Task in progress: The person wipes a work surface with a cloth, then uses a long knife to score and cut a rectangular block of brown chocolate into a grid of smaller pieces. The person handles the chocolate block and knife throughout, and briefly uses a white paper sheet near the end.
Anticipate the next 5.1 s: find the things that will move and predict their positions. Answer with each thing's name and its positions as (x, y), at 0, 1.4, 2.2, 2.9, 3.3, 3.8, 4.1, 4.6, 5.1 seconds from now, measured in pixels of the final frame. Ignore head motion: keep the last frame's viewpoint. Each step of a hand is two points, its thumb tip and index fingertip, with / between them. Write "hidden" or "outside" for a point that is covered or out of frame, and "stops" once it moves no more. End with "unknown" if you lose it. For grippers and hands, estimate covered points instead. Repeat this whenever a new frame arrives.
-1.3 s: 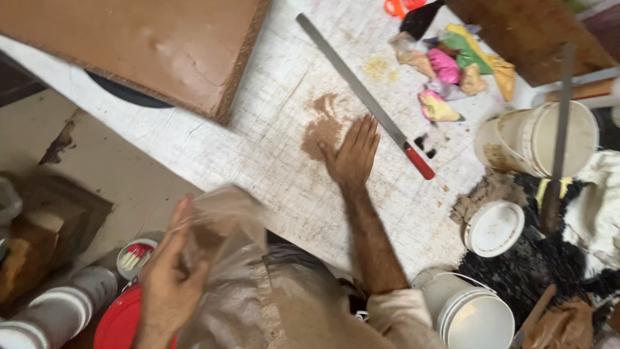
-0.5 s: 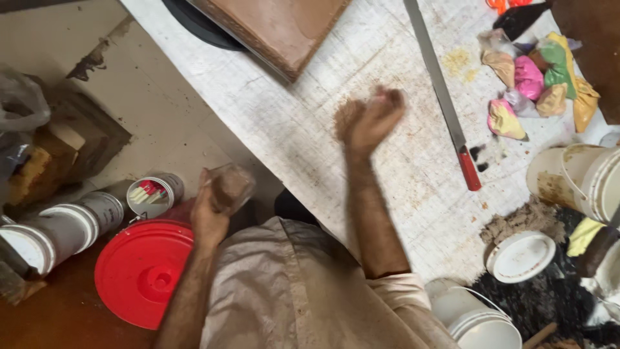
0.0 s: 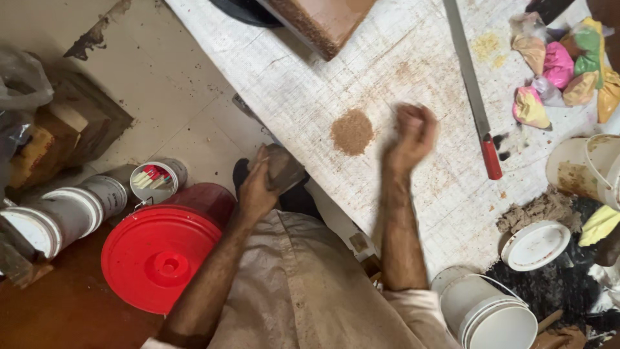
clear plastic bag of chocolate crumbs: (282, 168) (272, 169) (265, 167) (273, 165) (254, 161) (249, 172) (269, 166) (278, 156) (282, 161)
left hand: (276, 187)/(268, 154) (277, 192)/(266, 155) (261, 187)/(249, 148) (270, 186)/(266, 148) (260, 194)/(247, 150) (259, 195)/(249, 152) (270, 187)/(263, 146) (279, 176)/(265, 135) (283, 180)/(269, 141)
right hand: (410, 116)/(411, 106) (278, 170)/(273, 160) (322, 102)/(365, 86) (401, 175)/(399, 165) (251, 163)/(242, 161) (250, 167)/(251, 164) (293, 185)/(290, 163) (380, 107)/(418, 99) (352, 115)/(382, 70)

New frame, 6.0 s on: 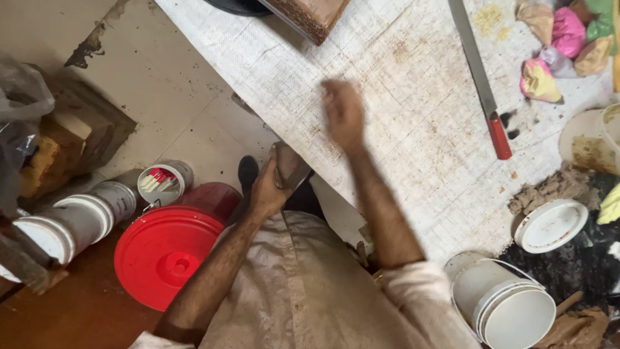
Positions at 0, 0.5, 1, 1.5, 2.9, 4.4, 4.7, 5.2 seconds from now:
clear plastic bag of chocolate crumbs: (290, 166) (283, 159) (271, 159) (262, 152) (303, 162) (305, 182) (326, 193) (412, 218)
left hand: (290, 187)/(271, 146) (296, 180)/(264, 141) (275, 184)/(248, 138) (267, 177)/(242, 130) (305, 186)/(297, 140) (280, 211)/(302, 170) (310, 186)/(330, 187) (420, 270)/(450, 233)
right hand: (328, 93)/(323, 83) (298, 124)/(300, 113) (309, 90)/(311, 83) (356, 48)/(356, 35) (459, 152)/(460, 144) (285, 172)/(272, 155) (347, 185)/(330, 173) (449, 227)/(430, 204)

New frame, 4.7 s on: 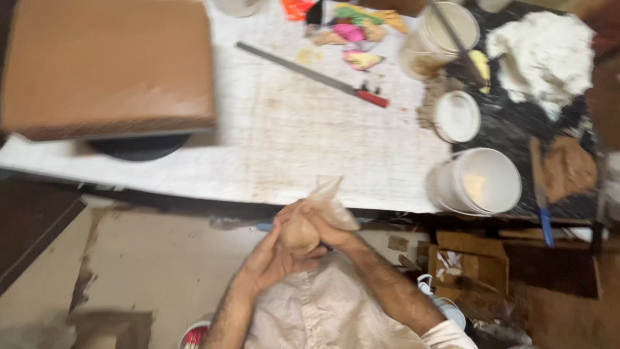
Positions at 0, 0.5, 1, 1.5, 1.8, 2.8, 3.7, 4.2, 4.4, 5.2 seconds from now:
clear plastic bag of chocolate crumbs: (306, 227) (374, 193) (470, 194) (485, 180) (437, 158) hidden hidden hidden hidden hidden
small white plastic bucket: (477, 181) (477, 181) (477, 181) (473, 188) (420, 161) (409, 195) hidden hidden hidden hidden
round white bucket lid: (457, 116) (457, 116) (457, 116) (457, 116) (468, 120) (401, 193) hidden hidden hidden hidden
frayed beige rag: (432, 97) (432, 97) (432, 97) (432, 97) (432, 97) (432, 97) (432, 97) (456, 135) (478, 205) (285, 277)
left hand: (275, 218)/(295, 213) (393, 210)/(381, 172) (486, 182)/(484, 170) (471, 177)/(465, 155) (424, 157)/(413, 136) (420, 179)/(414, 161) (498, 149)/(496, 133) (479, 131)/(470, 133) (484, 188)/(477, 195) (266, 300)/(267, 270)
right hand: (305, 204)/(292, 209) (392, 174)/(369, 172) (521, 175)/(491, 164) (522, 166)/(515, 145) (469, 131)/(476, 121) (458, 178)/(456, 180) (507, 222)/(503, 224) (502, 256)/(491, 250) (530, 221)/(511, 207) (336, 328)/(311, 289)

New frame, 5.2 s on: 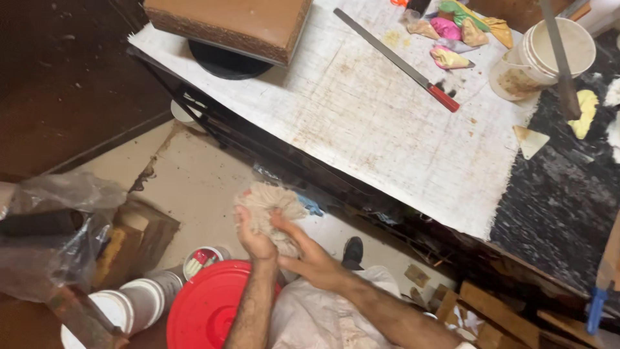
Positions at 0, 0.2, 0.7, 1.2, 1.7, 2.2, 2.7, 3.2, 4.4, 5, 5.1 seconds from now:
frayed beige rag: (271, 213) (289, 210) (335, 196) (329, 184) (412, 141) (338, 126) (256, 161) (194, 196) (214, 252) (240, 188) (213, 186)
long red-handled knife: (396, 60) (396, 60) (396, 60) (398, 75) (384, 112) (395, 201) (445, 179) (410, 156) (369, 128) (237, 182) (235, 184)
left hand: (243, 211)/(256, 193) (283, 232)/(280, 198) (299, 190)/(321, 184) (319, 157)/(337, 159) (425, 131)/(410, 113) (347, 107)/(343, 101) (237, 131)/(255, 133) (164, 174)/(180, 168) (173, 242)/(187, 239) (237, 177)/(232, 177) (215, 175)/(212, 177)
right hand: (283, 254)/(280, 217) (310, 220)/(287, 219) (317, 202)/(321, 189) (431, 99)/(436, 87) (420, 160)/(421, 156) (446, 243)/(443, 233) (435, 219)/(445, 208) (407, 192)/(416, 182) (383, 169)/(377, 161) (284, 196)/(282, 191) (285, 200)/(283, 195)

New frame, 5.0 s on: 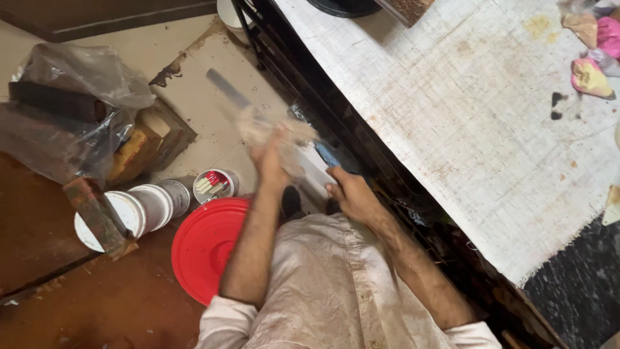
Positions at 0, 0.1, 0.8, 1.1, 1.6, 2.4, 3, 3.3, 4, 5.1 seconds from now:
frayed beige rag: (274, 134) (246, 120) (309, 164) (428, 210) (445, 185) (473, 135) outside stops
long red-handled knife: (276, 134) (274, 136) (499, 216) (506, 223) stops
rectangular brown chocolate block: (409, 9) (409, 9) (409, 9) (409, 9) (409, 9) (409, 9) outside outside outside (491, 94)
left hand: (280, 131)/(272, 125) (256, 118)/(250, 115) (295, 153)/(298, 146) (445, 232)/(463, 201) (465, 189)/(451, 173) (403, 129)/(409, 111) outside outside outside (430, 93)/(445, 101)
right hand: (327, 184)/(326, 175) (329, 191)/(327, 182) (489, 265)/(500, 260) (449, 232)/(451, 210) (453, 188)/(455, 180) (514, 117)/(497, 106) (467, 15)/(451, 9) (432, 24)/(418, 20) (424, 47)/(416, 32) (385, 182)/(400, 180)

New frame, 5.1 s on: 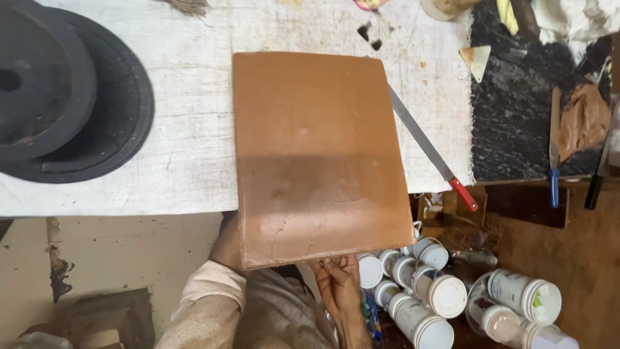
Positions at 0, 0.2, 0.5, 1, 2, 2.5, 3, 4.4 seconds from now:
frayed beige rag: (186, 6) (186, 6) (186, 6) (186, 6) (186, 6) (186, 6) (186, 6) outside
rectangular brown chocolate block: (320, 160) (317, 156) (318, 151) (308, 154) (310, 139) (306, 132) stops
long dark-handled knife: (524, 17) (524, 17) (524, 17) (524, 17) (524, 17) (524, 17) outside (445, 194)
left hand: (275, 145)/(292, 135) (274, 147)/(290, 137) (266, 186)/(282, 174) (263, 206)/(277, 196) (277, 207)/(274, 200) (298, 233)/(293, 207) (296, 233)/(297, 215) outside
right hand: (324, 257)/(331, 241) (322, 253)/(330, 236) (316, 243)/(322, 227) (310, 238)/(316, 221) (312, 222)/(309, 213) (397, 208)/(383, 205) (499, 23)/outside (393, 161)/(413, 153)

